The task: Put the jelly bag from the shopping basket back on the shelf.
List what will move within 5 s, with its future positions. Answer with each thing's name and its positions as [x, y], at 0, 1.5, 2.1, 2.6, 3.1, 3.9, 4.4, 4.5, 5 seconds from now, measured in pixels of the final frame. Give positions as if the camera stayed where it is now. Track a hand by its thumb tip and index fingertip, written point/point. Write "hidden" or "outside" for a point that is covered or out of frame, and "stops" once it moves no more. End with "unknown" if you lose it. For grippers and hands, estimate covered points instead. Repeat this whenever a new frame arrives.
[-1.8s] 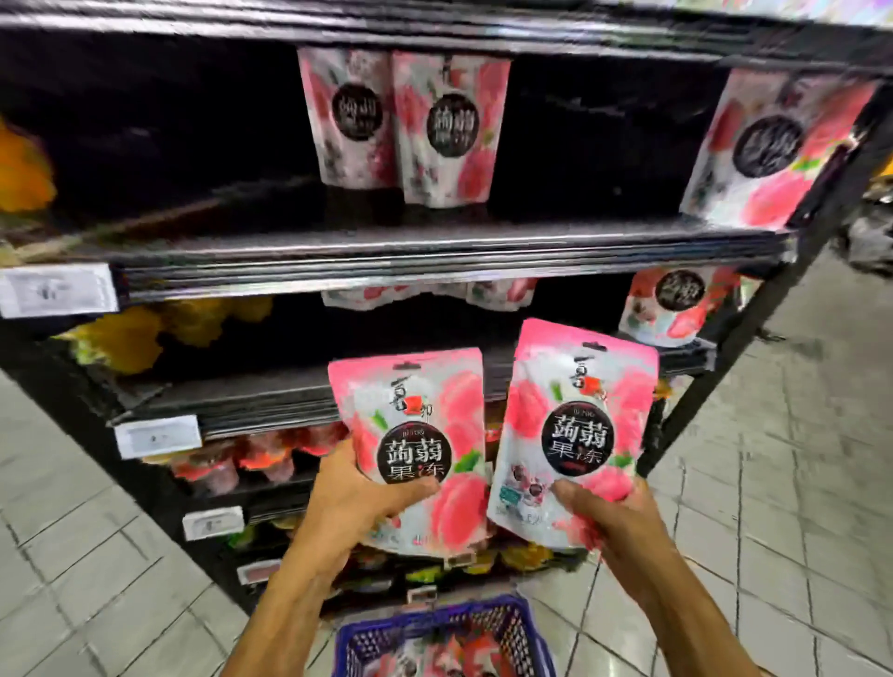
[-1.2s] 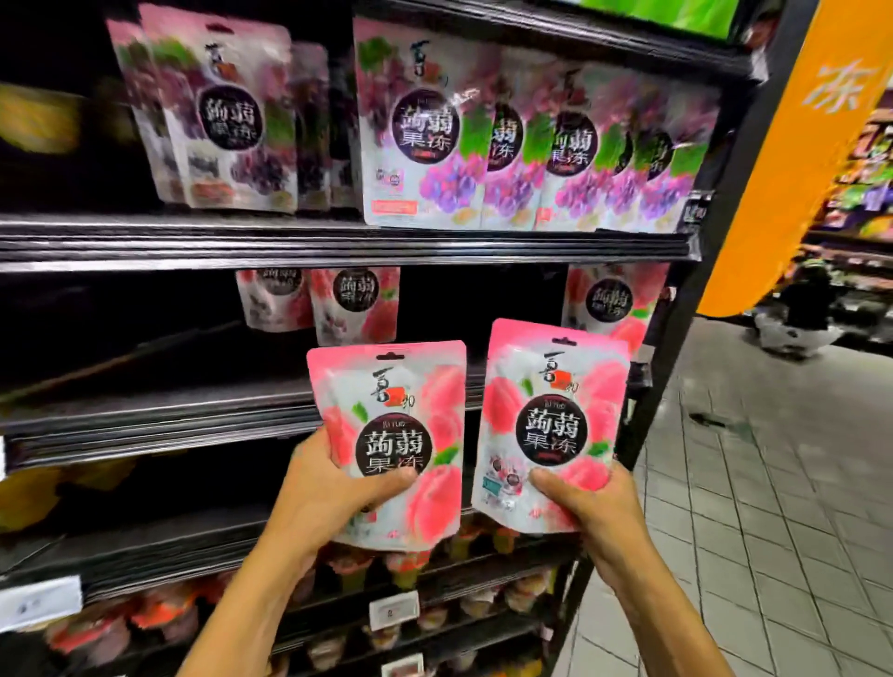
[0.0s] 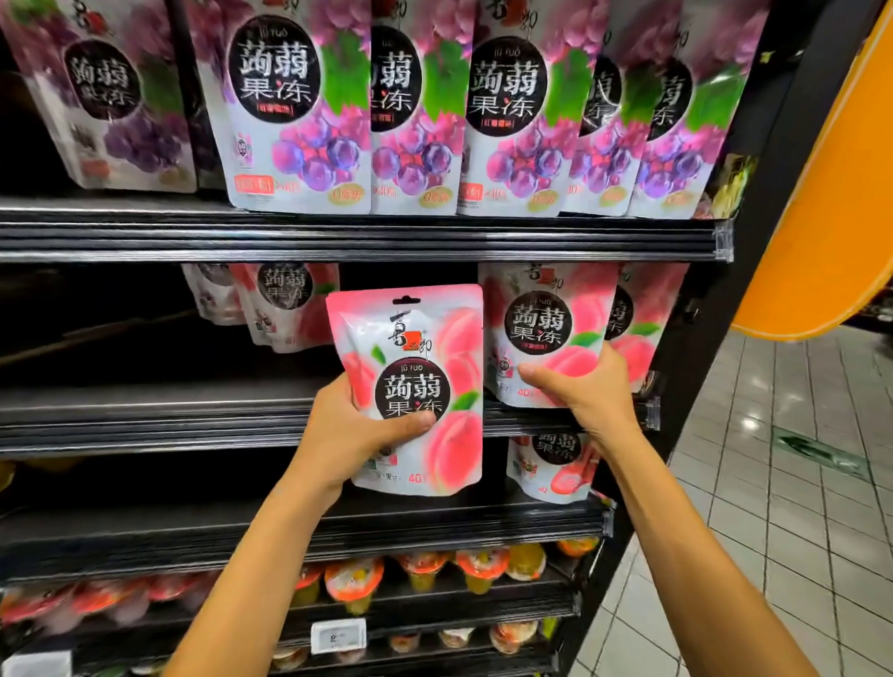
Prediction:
pink peach jelly bag: [412, 389] [413, 395] [462, 354] [449, 324] [453, 325] [460, 342] [460, 342] hidden hidden
left hand: [438, 428]/[409, 379] [436, 435]/[408, 385] [430, 376]/[387, 348] [463, 420]/[456, 368] [454, 432]/[452, 371] [422, 455]/[427, 419] outside outside outside
right hand: [518, 369]/[550, 351] [574, 366]/[590, 347] [491, 370]/[498, 359] [477, 339]/[478, 328] [494, 374]/[500, 354] [500, 390]/[502, 381] [377, 657]/[369, 654] outside outside

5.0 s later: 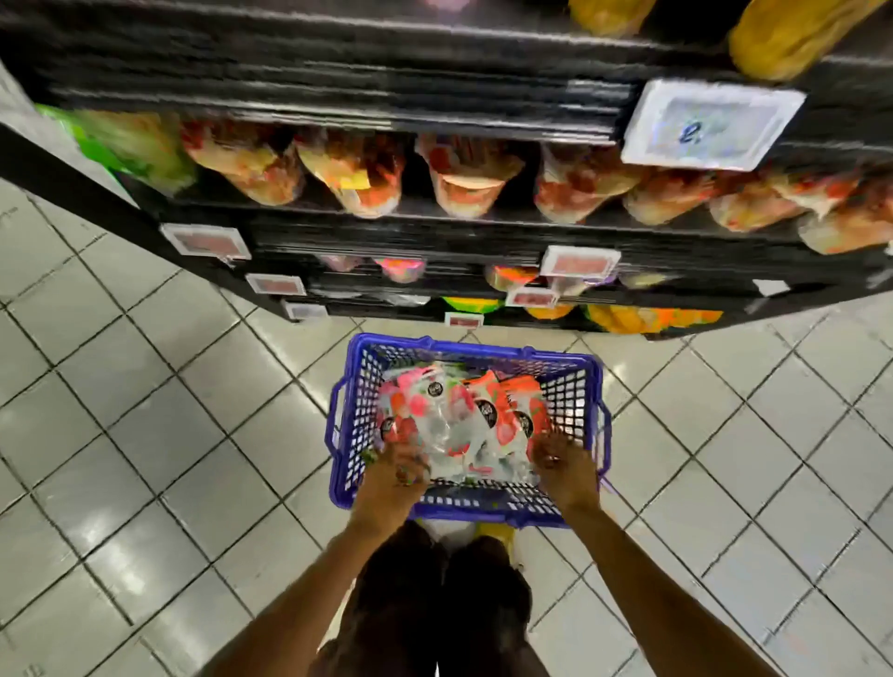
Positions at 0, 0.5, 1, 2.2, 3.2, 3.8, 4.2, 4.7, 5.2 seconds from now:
pink peach jelly bag: [437, 405] [437, 405] [451, 435] [431, 439] [433, 454] [385, 432] [384, 434] [412, 445] [414, 444]
pink peach jelly bag: hidden hidden hidden hidden hidden [420, 395] [428, 384] [492, 443] [513, 433]
left hand: [418, 483]/[421, 472] [433, 447]/[424, 430] [418, 474]/[422, 417] [426, 434]/[421, 424] [436, 462]/[416, 447] [388, 432]/[381, 435] [389, 433]/[376, 430] [417, 443]/[396, 439] [422, 452]/[405, 446]
right hand: [533, 459]/[528, 451] [465, 420]/[471, 419] [462, 438]/[463, 437] [475, 462]/[460, 447] [456, 418]/[460, 407] [424, 384]/[425, 382] [449, 383]/[449, 388] [508, 424]/[512, 430] [502, 453]/[515, 450]

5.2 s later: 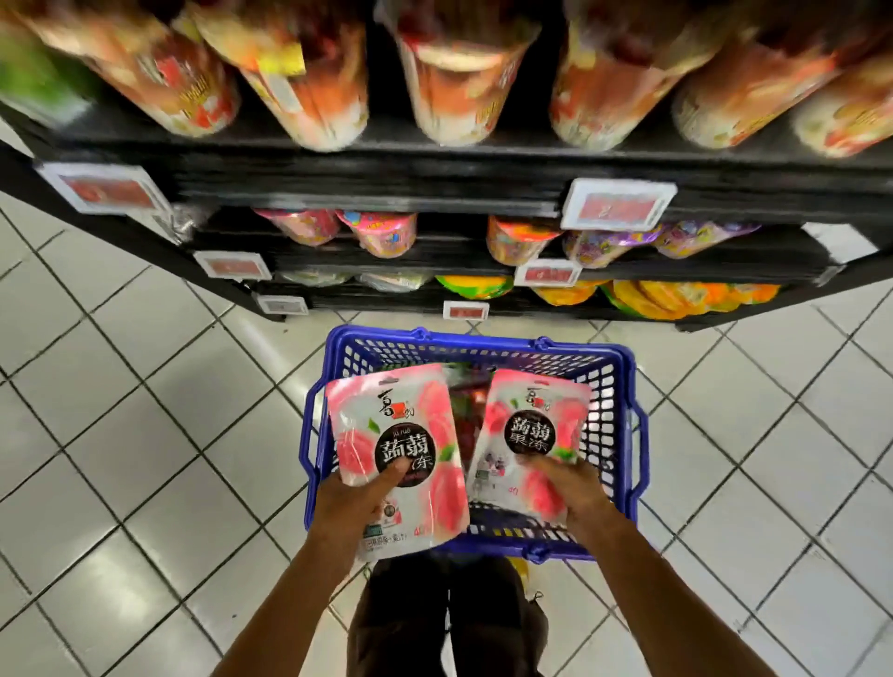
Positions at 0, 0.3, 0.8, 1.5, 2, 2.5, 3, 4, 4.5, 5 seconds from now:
pink peach jelly bag: [400, 458] [397, 405] hidden hidden hidden hidden hidden hidden hidden hidden
pink peach jelly bag: [529, 441] [763, 355] hidden hidden hidden hidden hidden hidden hidden hidden
left hand: [412, 469]/[392, 460] [403, 471]/[387, 420] unknown
right hand: [515, 467]/[531, 463] [692, 452]/[672, 383] unknown

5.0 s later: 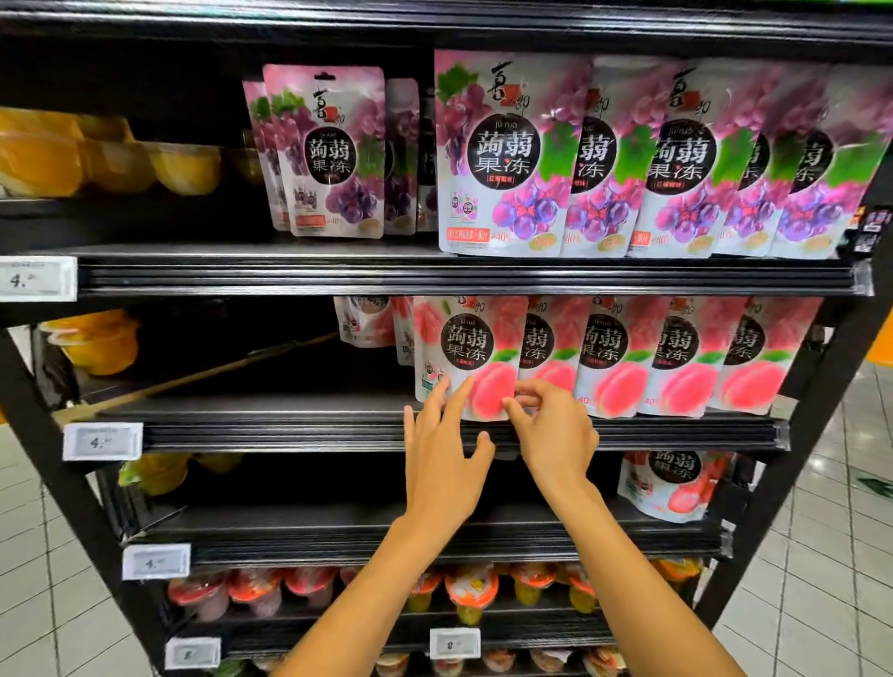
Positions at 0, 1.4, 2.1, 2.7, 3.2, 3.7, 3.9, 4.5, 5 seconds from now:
pink peach jelly bag: [470, 350] [504, 349] stops
left hand: [485, 427]/[470, 371] [518, 422]/[501, 364] [520, 424]/[502, 363] [524, 428]/[505, 372] [464, 492]/[468, 479] outside outside outside outside
right hand: [507, 393]/[512, 386] [649, 378]/[646, 383] [714, 382]/[716, 379] [721, 383]/[729, 383] [546, 460]/[529, 478] outside outside outside outside

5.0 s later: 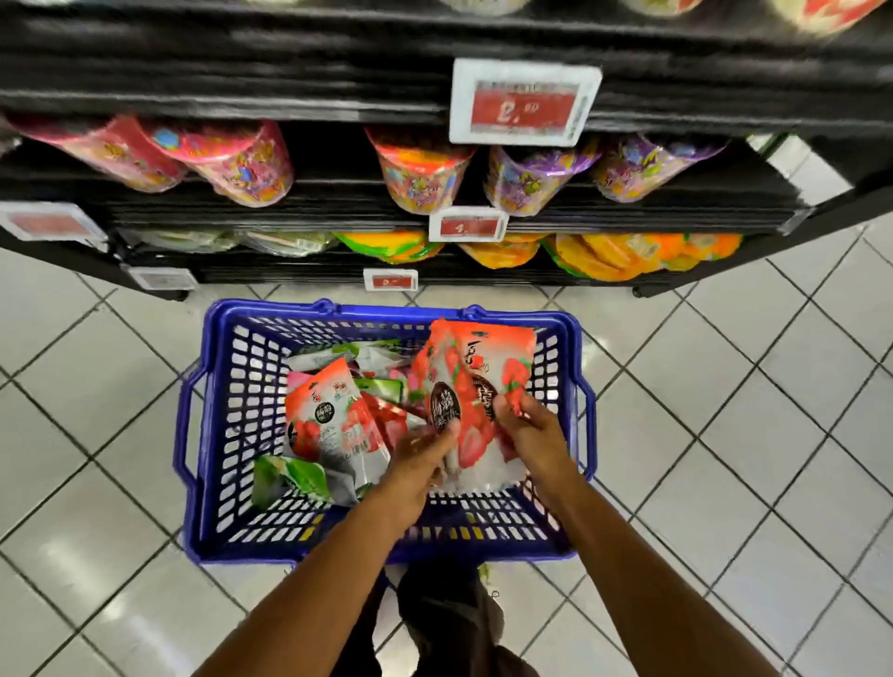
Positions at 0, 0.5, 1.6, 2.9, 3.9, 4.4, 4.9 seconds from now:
red strawberry jelly bag: [449, 405] [400, 296] hidden hidden hidden hidden hidden
red strawberry jelly bag: [495, 398] outside hidden hidden hidden hidden hidden
right hand: [491, 400]/[488, 414] [845, 430]/[832, 423] unknown

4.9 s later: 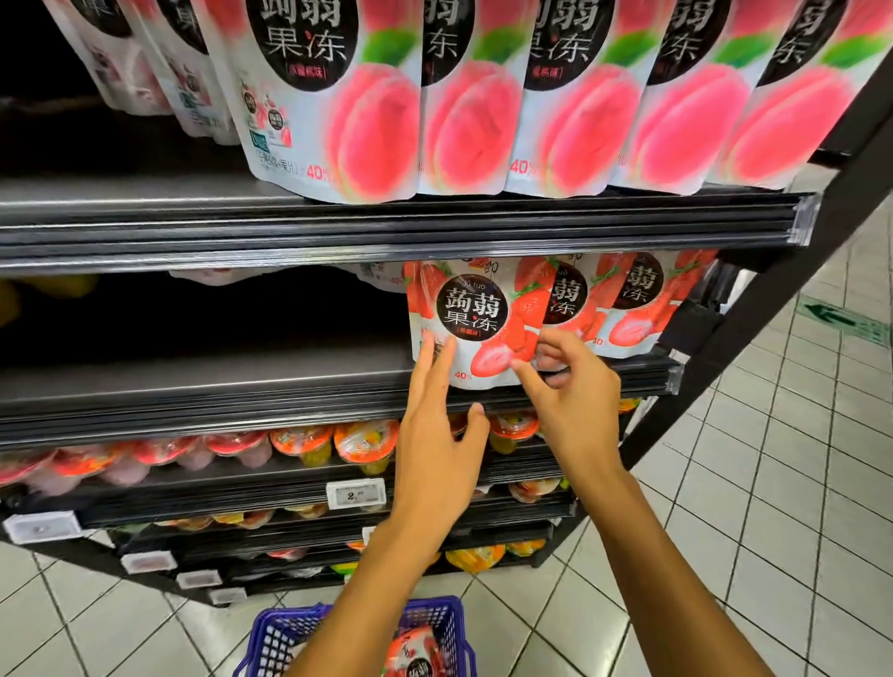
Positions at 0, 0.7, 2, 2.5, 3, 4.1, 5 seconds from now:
red strawberry jelly bag: [473, 315] [491, 307] [517, 284] stops
red strawberry jelly bag: hidden hidden outside outside outside [316, 627] [294, 454]
red strawberry jelly bag: [416, 657] [416, 657] [416, 657] [416, 657] [410, 672] [449, 606] [474, 419]
left hand: [478, 405]/[450, 331] [499, 396]/[478, 324] [396, 526]/[414, 516] outside outside [307, 663]/[323, 633] [291, 487]/[289, 470]
right hand: [512, 359]/[521, 335] [549, 350]/[560, 345] [484, 489]/[480, 492] outside outside [444, 638]/[433, 653] [445, 460]/[480, 430]

